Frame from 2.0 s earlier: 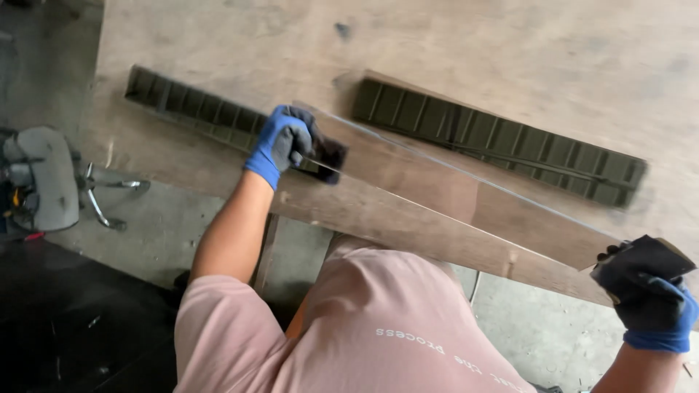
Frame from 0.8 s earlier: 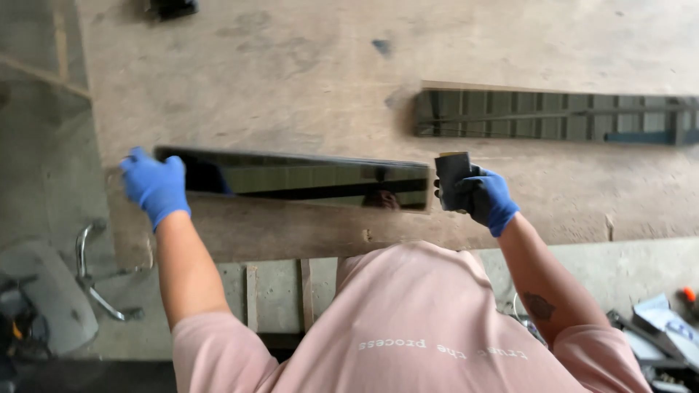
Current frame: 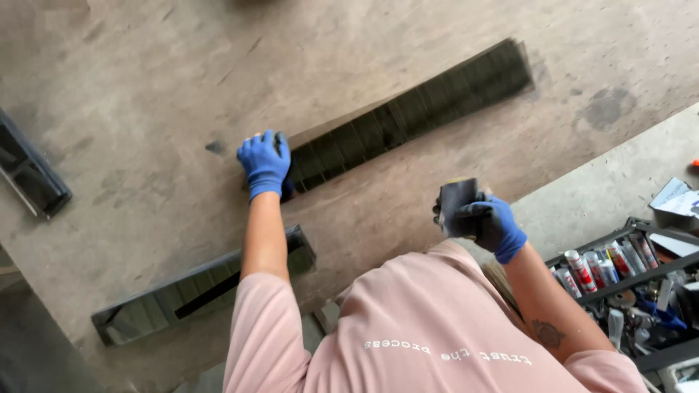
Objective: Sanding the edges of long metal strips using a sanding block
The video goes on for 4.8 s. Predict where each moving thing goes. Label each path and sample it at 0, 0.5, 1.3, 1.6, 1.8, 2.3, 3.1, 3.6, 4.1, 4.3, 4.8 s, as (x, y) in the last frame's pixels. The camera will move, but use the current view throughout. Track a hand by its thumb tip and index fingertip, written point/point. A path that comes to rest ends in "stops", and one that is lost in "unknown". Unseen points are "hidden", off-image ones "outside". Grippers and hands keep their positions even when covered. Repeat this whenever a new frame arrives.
dark sanding block: (459, 207) (446, 139) (508, 126) (618, 158) (462, 144) (428, 158) (519, 85) (540, 66) (656, 33) (682, 19) (632, 58)
long tinted glossy strip: (399, 118) (402, 122) (469, 129) (485, 139) (489, 140) (486, 146) (462, 153) (461, 141) (485, 135) (485, 146) (477, 156)
left hand: (281, 138)/(273, 137) (274, 123)/(261, 150) (387, 203)/(401, 150) (397, 218)/(395, 165) (411, 248)/(412, 204) (382, 257)/(393, 214) (387, 224)/(386, 209) (348, 213)/(357, 220) (375, 220)/(370, 205) (359, 222)/(361, 212) (354, 223)/(348, 232)
right hand: (448, 206)/(443, 198) (439, 122)/(431, 124) (537, 123)/(547, 103) (611, 172)/(609, 137) (472, 155)/(467, 137) (421, 184)/(401, 163) (514, 97)/(496, 83) (555, 87)/(537, 58) (665, 50)/(655, 17) (687, 54)/(671, 20) (654, 76)/(628, 43)

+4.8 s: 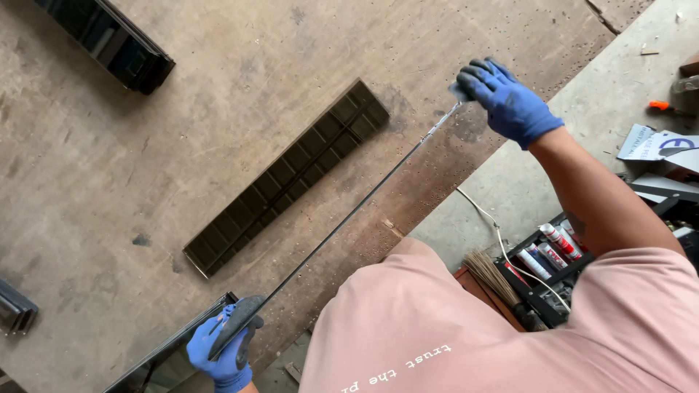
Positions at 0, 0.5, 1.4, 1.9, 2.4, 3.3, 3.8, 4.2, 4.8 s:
dark sanding block: (465, 87) (485, 86) (459, 138) (338, 267) (298, 303) (274, 295) (208, 344) (278, 274) (401, 158)
long tinted glossy strip: (349, 213) (361, 215) (370, 230) (354, 253) (315, 283) (305, 279) (297, 276) (305, 266) (345, 204)
left hand: (239, 313)/(238, 321) (244, 314)/(250, 313) (257, 338)/(268, 322) (257, 331)/(256, 313) (253, 319)/(243, 295) (257, 309)/(255, 307) (253, 302)/(247, 307) (251, 306)/(248, 305) (256, 304)/(242, 295)
right hand: (493, 98)/(454, 77) (498, 108)/(471, 91) (469, 162)/(443, 144) (353, 282)/(325, 268) (305, 323)/(272, 309) (299, 308)/(255, 296) (223, 353)/(202, 346) (293, 288)/(256, 279) (414, 165)/(388, 150)

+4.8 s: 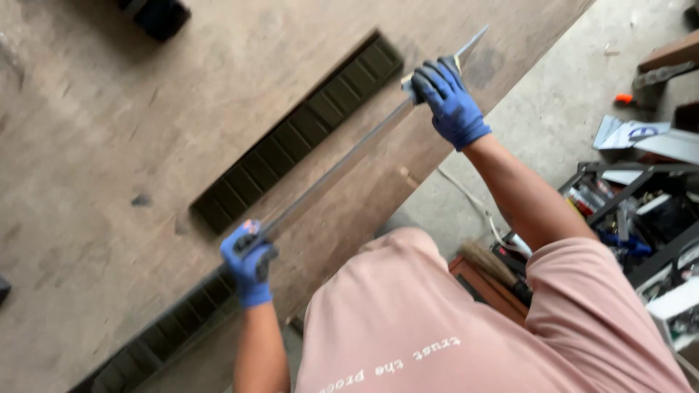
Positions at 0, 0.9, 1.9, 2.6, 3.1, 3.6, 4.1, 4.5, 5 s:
dark sanding block: (426, 81) (464, 22) (490, 95) (380, 199) (386, 181) (484, 182) (263, 182) (270, 189) (240, 205)
long tinted glossy strip: (366, 140) (375, 147) (373, 154) (349, 172) (332, 181) (301, 150) (350, 155) (336, 162) (313, 177)
left hand: (275, 244)/(260, 234) (296, 246)/(285, 259) (294, 273)/(290, 266) (282, 292)/(272, 272) (281, 261)/(287, 249) (268, 229)/(270, 197) (277, 233)/(278, 208) (259, 229)/(261, 226) (254, 254)/(261, 248)
right hand: (438, 89)/(415, 71) (489, 31)/(467, 8) (498, 97)/(475, 80) (382, 201)/(357, 176) (405, 182)/(395, 177) (484, 175)/(470, 155) (301, 195)/(262, 182) (281, 211)/(245, 194) (264, 226)/(237, 215)

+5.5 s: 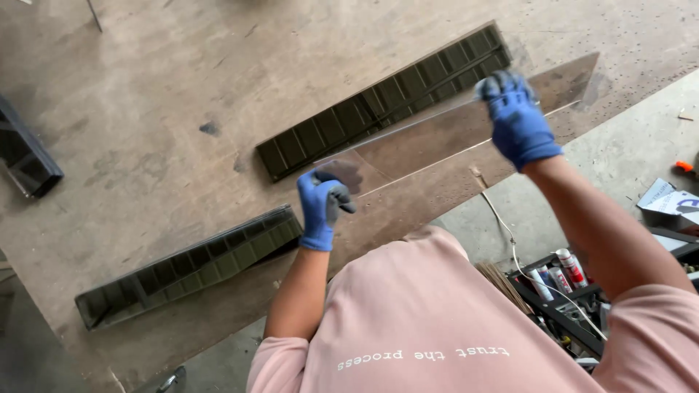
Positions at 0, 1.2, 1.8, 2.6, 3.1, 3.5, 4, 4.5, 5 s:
dark sanding block: (497, 87) (576, 44) (615, 44) (600, 59) (629, 73) (542, 97) (503, 111) (358, 207) (328, 220)
long tinted glossy strip: (453, 131) (431, 132) (414, 154) (426, 152) (468, 147) (454, 148) (421, 165) (408, 188) (415, 184)
left hand: (347, 193)/(348, 197) (311, 165)/(318, 168) (285, 190)/(283, 189) (319, 190)/(299, 183) (335, 193)/(329, 206) (331, 188)/(327, 196) (318, 212)/(324, 203) (311, 218)/(310, 214) (308, 206)/(309, 206)
right hand: (487, 113)/(466, 88) (581, 70)/(559, 42) (639, 57)/(620, 24) (608, 78)/(585, 56) (638, 98)/(617, 69) (546, 124)/(536, 92) (509, 140)/(489, 107) (363, 233)/(330, 212) (341, 244)/(308, 219)

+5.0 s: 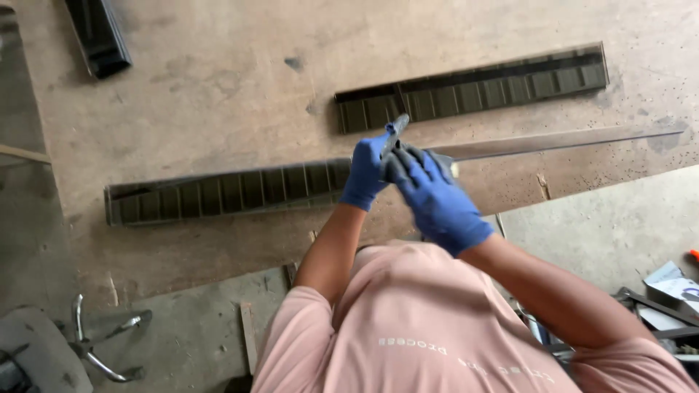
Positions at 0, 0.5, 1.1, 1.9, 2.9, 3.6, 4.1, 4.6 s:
dark sanding block: (413, 165) (407, 144) (405, 129) (465, 141) (595, 127) (675, 125) (682, 113) (649, 106)
long tinted glossy strip: (530, 143) (528, 137) (525, 127) (541, 133) (491, 148) (456, 152) (436, 161) (479, 143)
left hand: (404, 143)/(402, 144) (407, 143)/(393, 149) (415, 134)/(394, 141) (422, 136)/(422, 137) (427, 134)/(417, 135) (401, 120)/(395, 121) (370, 140)/(369, 152) (335, 165)/(329, 153)
right hand: (416, 194)/(395, 158) (418, 171)/(393, 154) (408, 153)/(388, 145) (456, 163)/(443, 135) (592, 142)/(590, 122) (666, 142)/(660, 121) (684, 135)/(687, 101) (647, 114)/(634, 94)

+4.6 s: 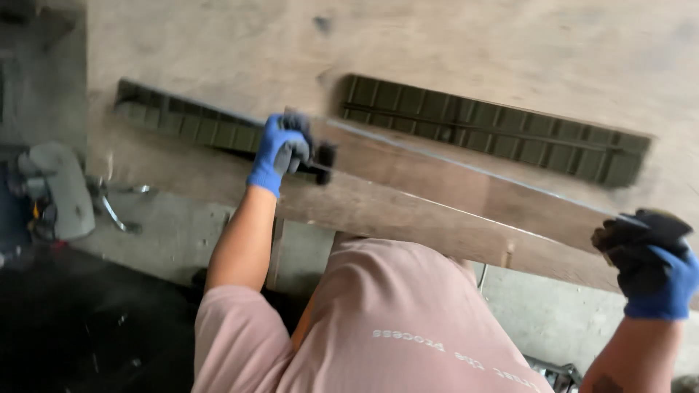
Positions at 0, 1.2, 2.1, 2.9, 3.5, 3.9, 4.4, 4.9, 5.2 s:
dark sanding block: (650, 231) (376, 170) (424, 181) (665, 222) stops
long tinted glossy strip: (464, 186) (250, 136) (221, 126) stops
long tinted glossy strip: (495, 130) (495, 130) (495, 130) (493, 132) (492, 130) (508, 123) (516, 144) (506, 232) (524, 236)
left hand: (303, 152)/(304, 138) (107, 72)/(86, 70) (430, 148)/(432, 151) (375, 84)/(363, 74) (343, 78)/(340, 73) (348, 74)/(346, 67) (342, 109)/(364, 110) (323, 191)/(355, 165) (353, 237)/(388, 202)
right hand: (628, 242)/(633, 214) (341, 163)/(347, 156) (435, 176)/(433, 164) (604, 144)/(642, 150) (618, 133)/(631, 153) (698, 121)/(689, 142) outside outside outside

